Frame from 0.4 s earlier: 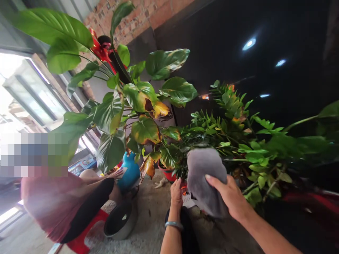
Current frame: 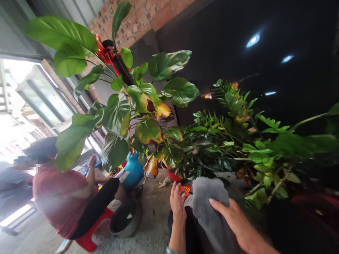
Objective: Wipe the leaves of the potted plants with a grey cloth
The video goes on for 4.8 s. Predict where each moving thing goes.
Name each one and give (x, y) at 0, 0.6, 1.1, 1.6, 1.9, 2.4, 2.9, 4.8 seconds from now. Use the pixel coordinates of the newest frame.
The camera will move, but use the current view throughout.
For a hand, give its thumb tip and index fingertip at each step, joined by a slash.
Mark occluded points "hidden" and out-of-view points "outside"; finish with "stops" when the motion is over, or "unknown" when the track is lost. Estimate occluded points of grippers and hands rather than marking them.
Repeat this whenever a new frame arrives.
grey cloth: (212, 210) (216, 202) (216, 213) (212, 208) (193, 143) (199, 148) (196, 145) hidden
left hand: (177, 185)/(176, 181) (207, 210)/(212, 207) (202, 207)/(208, 207) (198, 204)/(191, 195) (188, 148)/(184, 147) (192, 153)/(192, 151) (189, 151)/(190, 149) unknown
right hand: (210, 201)/(208, 201) (216, 205)/(215, 202) (220, 213)/(215, 212) (225, 165)/(225, 160) (227, 172)/(227, 169) (233, 170)/(228, 168) (236, 164)/(227, 167) (237, 167)/(231, 167)

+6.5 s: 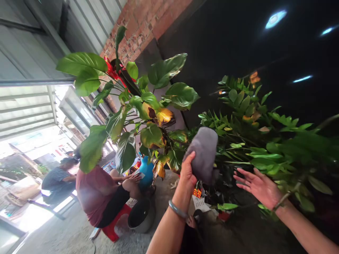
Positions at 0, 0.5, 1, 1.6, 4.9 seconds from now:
grey cloth: (203, 155) (203, 154) (199, 157) (212, 197) (218, 182)
left hand: (196, 156)/(197, 155) (199, 156)/(198, 156) (193, 159)/(195, 159) (199, 189)/(198, 187) (205, 169)/(204, 167)

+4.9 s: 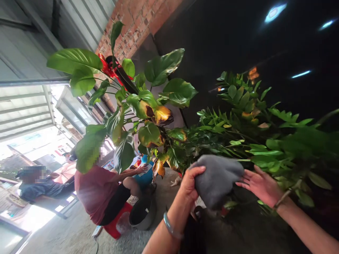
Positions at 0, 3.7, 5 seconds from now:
grey cloth: (217, 180) hidden (211, 165)
right hand: (251, 165)/(238, 169) (245, 170)/(238, 170) (252, 165)/(240, 169)

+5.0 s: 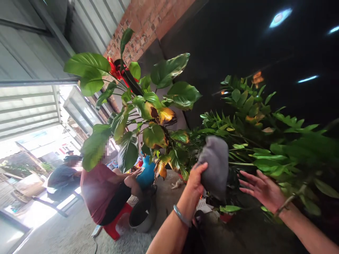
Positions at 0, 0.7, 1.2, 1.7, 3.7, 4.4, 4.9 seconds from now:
grey cloth: (214, 167) (221, 204) (221, 199) (222, 192) (204, 188) (216, 212) (230, 223)
left hand: (209, 166)/(206, 164) (209, 192)/(207, 184) (215, 185)/(211, 181) (213, 179)/(210, 177) (198, 183)/(196, 181) (202, 197)/(203, 196) (213, 211)/(214, 201)
right hand: (255, 169)/(243, 173) (253, 171)/(243, 175) (251, 172)/(243, 175) (249, 173)/(238, 176) (242, 177)/(236, 177) (245, 175)/(236, 176) (246, 175)/(238, 176)

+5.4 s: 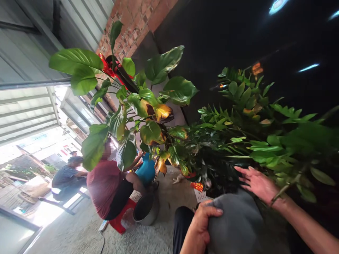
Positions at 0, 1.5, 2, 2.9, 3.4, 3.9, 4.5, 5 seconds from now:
grey cloth: (235, 222) (192, 172) (183, 162) (210, 193) (221, 204) (233, 215) (232, 210) (235, 218)
left hand: (217, 212)/(214, 203) (184, 174)/(185, 173) (181, 165)/(180, 164) (195, 188)/(195, 178) unknown

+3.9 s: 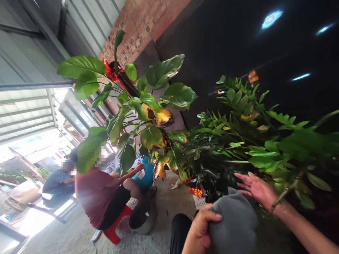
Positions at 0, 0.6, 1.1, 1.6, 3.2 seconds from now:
grey cloth: (233, 222) (232, 217) (236, 225) (223, 211) (220, 218)
left hand: (216, 219)/(216, 206) (214, 210)/(214, 198) (218, 224)/(218, 209) (208, 206)/(210, 204) (197, 206)/(201, 205)
right hand: (244, 172)/(235, 176) (242, 174)/(235, 176) (242, 175)/(234, 177) (230, 217)/(227, 210) (215, 217)/(216, 207)

